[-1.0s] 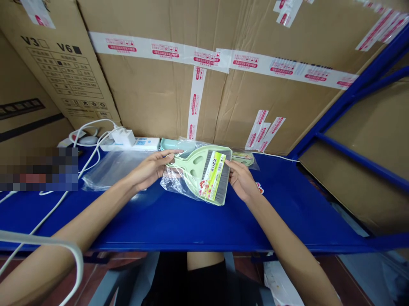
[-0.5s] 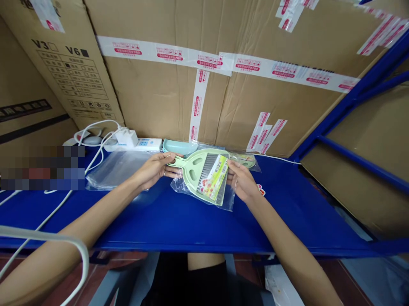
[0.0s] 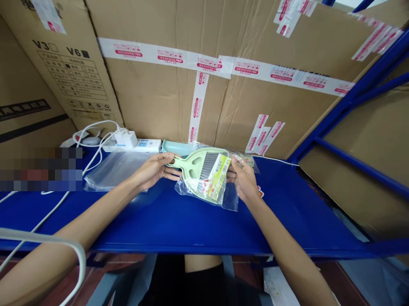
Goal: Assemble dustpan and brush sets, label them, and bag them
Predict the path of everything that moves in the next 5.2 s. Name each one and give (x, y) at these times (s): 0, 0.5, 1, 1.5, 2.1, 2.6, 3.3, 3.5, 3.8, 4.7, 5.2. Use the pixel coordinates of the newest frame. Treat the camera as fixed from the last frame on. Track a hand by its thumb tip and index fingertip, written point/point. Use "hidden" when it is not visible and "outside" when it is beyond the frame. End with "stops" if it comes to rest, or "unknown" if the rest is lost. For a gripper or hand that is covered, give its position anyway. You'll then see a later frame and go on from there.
bagged green dustpan and brush set: (204, 174) (204, 169) (204, 170) (203, 172) (204, 173) (204, 172) (205, 173) (204, 173) (204, 174) (242, 158) (239, 160)
left hand: (179, 157)/(180, 159) (176, 153)/(178, 156) (178, 154)/(180, 157) (179, 156)/(180, 158) (180, 157)/(181, 160) (178, 157)/(181, 159) (180, 157)/(182, 160) (180, 156)/(182, 160) (179, 157)/(182, 160) (188, 161)/(191, 168) (188, 163)/(190, 170)
right hand: (229, 156)/(231, 157) (220, 165)/(217, 163) (220, 164)/(224, 162) (218, 166)/(219, 159) (218, 167)/(218, 158) (221, 165)/(220, 162) (218, 166)/(214, 163) (224, 161)/(224, 151) (217, 167)/(228, 153) (245, 149)/(240, 148) (243, 169)/(243, 167)

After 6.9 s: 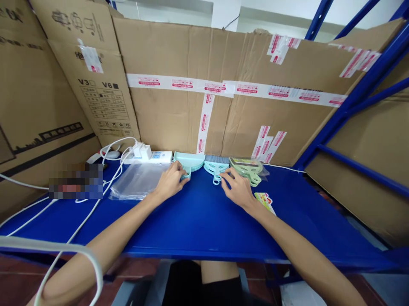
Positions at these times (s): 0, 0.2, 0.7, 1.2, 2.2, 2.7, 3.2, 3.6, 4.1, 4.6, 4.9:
light blue dustpan: (189, 162) (190, 162) (219, 183) (184, 221) (187, 207) stops
light blue dustpan: (189, 159) (189, 160) (220, 179) (227, 192) (235, 208) stops
light blue hand brush: hidden hidden hidden hidden hidden hidden hidden hidden (211, 167) (221, 154) (188, 177)
light blue hand brush: (217, 165) (217, 165) (217, 165) (217, 165) (217, 165) (217, 165) (217, 165) (217, 165) (211, 164) (221, 151) (185, 172)
left hand: (188, 178)/(186, 176) (185, 169)/(183, 170) (214, 218)/(207, 219) (211, 205)/(211, 197) (197, 200)/(206, 196) (198, 198)/(207, 196) (200, 196)/(208, 192) (190, 179)/(192, 176) (165, 178)/(164, 170) (180, 163)/(179, 167) (180, 154)/(187, 161)
right hand: (224, 178)/(219, 176) (229, 180)/(222, 179) (243, 169)/(234, 164) (237, 186)/(238, 175) (231, 202)/(226, 193) (231, 201)/(227, 193) (231, 199)/(227, 191) (217, 183)/(212, 176) (216, 173)/(215, 173) (231, 155)/(232, 156) (206, 191)/(207, 194)

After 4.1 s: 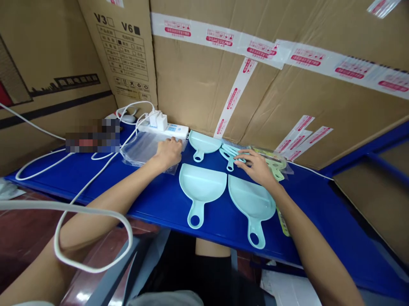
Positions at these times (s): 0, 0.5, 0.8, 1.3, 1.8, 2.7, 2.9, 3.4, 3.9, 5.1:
light blue hand brush: (230, 153) (248, 140) (209, 159) (200, 179) (200, 185) (200, 186) (201, 184) (201, 186) stops
light blue hand brush: (231, 150) (250, 136) (208, 153) (267, 156) (271, 187) (250, 199) (250, 197) (250, 198) (249, 196) (249, 200)
left hand: (180, 154)/(179, 146) (198, 142)/(196, 146) (201, 131)/(206, 141) (200, 155)/(207, 154) (205, 167)/(211, 170) (205, 181)/(218, 180) (185, 193)/(212, 193) (194, 205)/(206, 203) (195, 205)/(204, 205) (211, 165)/(214, 170)
right hand: (235, 161)/(233, 160) (262, 144)/(261, 145) (229, 179)/(229, 182) (269, 174)/(269, 161) (283, 196)/(281, 193) (264, 256)/(240, 198) (257, 245)/(247, 203) (257, 222)/(248, 213) (258, 220)/(247, 212) (193, 227)/(195, 205)

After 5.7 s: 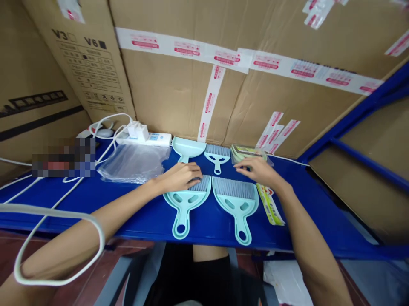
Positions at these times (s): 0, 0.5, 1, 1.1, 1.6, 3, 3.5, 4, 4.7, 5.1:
yellow-green label card: hidden hidden hidden hidden hidden hidden (266, 200) (266, 195) (201, 178) (192, 181)
yellow-green label card: hidden hidden hidden hidden hidden hidden (268, 201) (269, 192) (209, 188) (241, 188)
left hand: (200, 180)/(200, 180) (187, 167)/(191, 164) (190, 167)/(192, 164) (191, 168)/(193, 164) (162, 145)/(161, 146) (188, 163)/(189, 162) (188, 163)/(189, 163) (188, 163)/(189, 163) (205, 173)/(212, 168) (195, 181)/(198, 181)
right hand: (238, 170)/(234, 169) (261, 205)/(257, 190) (252, 188)/(252, 189) (244, 180)/(242, 182) (217, 181)/(213, 171) (260, 192)/(269, 190) (246, 178)/(257, 180) (269, 182)/(267, 181) (220, 177)/(221, 171) (236, 182)/(237, 180)

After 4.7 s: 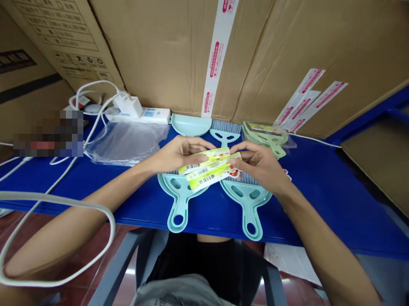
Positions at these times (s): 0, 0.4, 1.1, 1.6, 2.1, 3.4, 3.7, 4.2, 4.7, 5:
light blue dustpan: (183, 185) (183, 185) (183, 185) (183, 185) (183, 185) (183, 185) (183, 185) (190, 181) (194, 177) (204, 157)
light blue hand brush: (183, 184) (183, 184) (183, 184) (183, 184) (183, 184) (183, 184) (183, 184) (190, 181) (194, 178) (204, 158)
yellow-green label card: (203, 162) (194, 165) (192, 165) (192, 166) (192, 165) (191, 168) (192, 168) (193, 168) (196, 163) (206, 143)
yellow-green label card: (213, 174) (255, 174) (248, 170) (245, 170) (245, 170) (235, 172) (248, 174) stops
left hand: (208, 156)/(217, 150) (196, 165)/(200, 165) (193, 169)/(199, 164) (192, 170)/(200, 164) (192, 169)/(201, 164) (175, 205)/(209, 158) (177, 204)/(207, 159) (175, 205)/(209, 160) (180, 118)/(183, 120) (188, 117)/(193, 126)
right hand: (227, 162)/(229, 153) (248, 167)/(249, 164) (249, 165)/(257, 161) (239, 177)/(234, 164) (236, 174)/(230, 161) (216, 195)/(206, 162) (204, 211)/(193, 204) (184, 225)/(185, 228) (193, 239)/(189, 231) (197, 210)/(206, 213)

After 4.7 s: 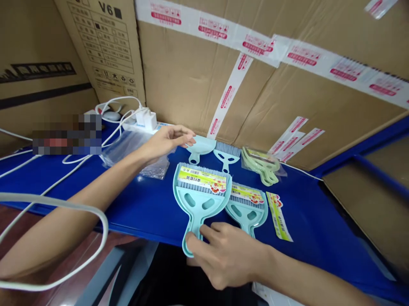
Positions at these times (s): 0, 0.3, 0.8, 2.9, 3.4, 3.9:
light blue dustpan: (202, 192) (215, 176) (222, 189) (243, 164) (257, 158) (246, 170)
light blue hand brush: (201, 193) (214, 176) (221, 190) (240, 164) (254, 157) (241, 172)
yellow-green label card: (203, 179) (216, 164) (227, 179) (251, 165) (266, 161) (254, 171)
clear plastic bag: hidden hidden hidden (148, 153) (198, 202) (192, 216)
left hand: (197, 140)/(196, 140) (204, 141)/(204, 147) (214, 176)/(217, 169) (152, 137)/(144, 134) (206, 180)/(210, 174) (203, 184)/(203, 187)
right hand: (195, 254)/(191, 246) (204, 224)/(210, 228) (245, 159)/(233, 162) (252, 156)/(253, 156) (269, 151)/(266, 150) (255, 161)/(253, 152)

